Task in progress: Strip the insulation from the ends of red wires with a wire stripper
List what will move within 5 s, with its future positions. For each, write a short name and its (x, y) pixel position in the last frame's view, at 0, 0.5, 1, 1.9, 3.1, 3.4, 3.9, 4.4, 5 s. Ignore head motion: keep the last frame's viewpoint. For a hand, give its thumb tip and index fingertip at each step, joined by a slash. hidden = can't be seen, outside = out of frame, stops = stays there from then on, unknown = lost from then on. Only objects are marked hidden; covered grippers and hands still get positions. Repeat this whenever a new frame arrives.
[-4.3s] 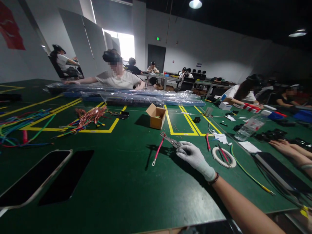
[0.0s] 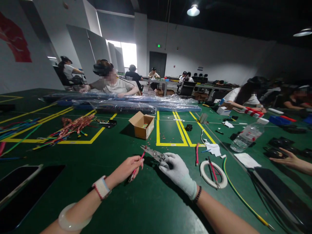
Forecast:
short red wire with ring terminal: (137, 166) (136, 170) (134, 168) (136, 161) (137, 167) (137, 168) (138, 169) (140, 172) (142, 161)
left hand: (146, 160)/(142, 167) (145, 163)/(140, 171) (144, 162)/(137, 169) (140, 159)/(139, 162) (145, 158)/(146, 163) (145, 160)/(147, 164) (146, 161)/(146, 168) (147, 163)/(147, 172) (147, 161)/(149, 167)
right hand: (162, 166)/(164, 168) (160, 168)/(161, 167) (157, 168)/(159, 168) (159, 168)/(161, 166) (166, 165)/(165, 166) (165, 165)/(164, 167) (164, 165)/(164, 166) (169, 165)/(169, 166) (164, 172)/(171, 175)

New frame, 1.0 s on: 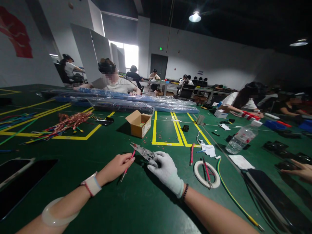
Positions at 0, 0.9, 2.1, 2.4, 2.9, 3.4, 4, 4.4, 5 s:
metal wire stripper with gray handles: (148, 155) (151, 154) (155, 153) (153, 155) (153, 154) (156, 156) (157, 158) (155, 163) (154, 162)
short red wire with ring terminal: (128, 165) (131, 159) (131, 164) (131, 165) (132, 166) (133, 169) (136, 158) (136, 154) (135, 154)
left hand: (138, 159)/(131, 166) (135, 156)/(134, 160) (139, 155)/(140, 161) (139, 157)/(141, 162) (140, 158)/(140, 165) (141, 161)/(141, 169) (141, 158)/(142, 165) (140, 154)/(143, 160) (138, 155)/(140, 156)
right hand: (151, 166)/(153, 167) (153, 166)/(156, 164) (160, 163)/(159, 165) (159, 164)/(158, 165) (158, 163)/(158, 164) (163, 164)/(163, 165) (157, 169)/(165, 173) (157, 172)/(163, 183) (159, 167)/(161, 177)

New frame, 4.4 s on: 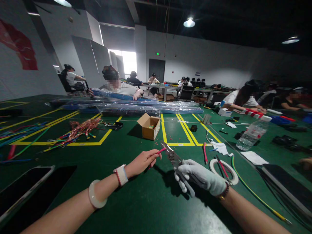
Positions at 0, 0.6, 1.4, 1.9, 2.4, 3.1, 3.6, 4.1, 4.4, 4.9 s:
metal wire stripper with gray handles: (175, 162) (173, 161) (171, 166) (181, 140) (178, 148) (175, 153) stops
left hand: (159, 155)/(161, 160) (156, 155)/(157, 157) (152, 152)/(153, 152) (153, 151)/(157, 153) (154, 155)/(157, 155) (155, 156)/(158, 156) stops
right hand: (180, 171)/(186, 180) (180, 165)/(183, 175) (184, 181)/(168, 184) (181, 153)/(184, 164) (185, 155)/(181, 149) (183, 159)/(177, 150) (183, 160)/(178, 149) (182, 160)/(178, 149) (181, 161)/(178, 152) (183, 160)/(181, 157)

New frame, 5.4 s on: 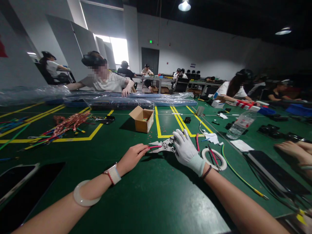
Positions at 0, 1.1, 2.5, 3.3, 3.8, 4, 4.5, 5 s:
short red wire with ring terminal: (148, 148) (148, 150) (150, 152) (149, 154) (151, 162) stops
left hand: (148, 149)/(151, 150) (149, 151)/(152, 152) (152, 152)/(151, 158) (153, 152)/(154, 152) (158, 159)/(158, 158) (158, 160)/(159, 157) (158, 158)/(155, 158) (158, 159)/(153, 160)
right hand: (176, 149)/(173, 142) (177, 151)/(178, 151) (178, 148)/(176, 148) (176, 150)/(172, 140) (174, 151)/(172, 139) (173, 151)/(172, 140) (176, 151)/(176, 150) (171, 154)/(176, 159)

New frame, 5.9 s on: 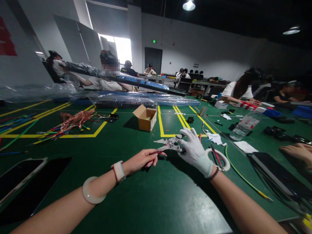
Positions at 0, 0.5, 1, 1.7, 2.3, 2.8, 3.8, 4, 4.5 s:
metal wire stripper with gray handles: (173, 144) (174, 147) (175, 148) (171, 145) (170, 145) (167, 129) (163, 118) (172, 129) (171, 139)
short red wire with ring terminal: (155, 155) (156, 156) (157, 157) (156, 162) (156, 158) (155, 155) (153, 153) stops
left hand: (159, 155)/(166, 155) (160, 154)/(166, 159) (159, 155)/(165, 159) (161, 158)/(163, 158) (160, 154)/(163, 155) (159, 150)/(159, 152) (157, 150)/(157, 153) stops
right hand: (181, 149)/(176, 141) (182, 151)/(179, 144) (184, 149)/(185, 151) (178, 151)/(174, 140) (175, 152)/(179, 155) (171, 135)/(175, 140) (166, 127)/(164, 130) (172, 136)/(174, 140) (176, 145)/(176, 146)

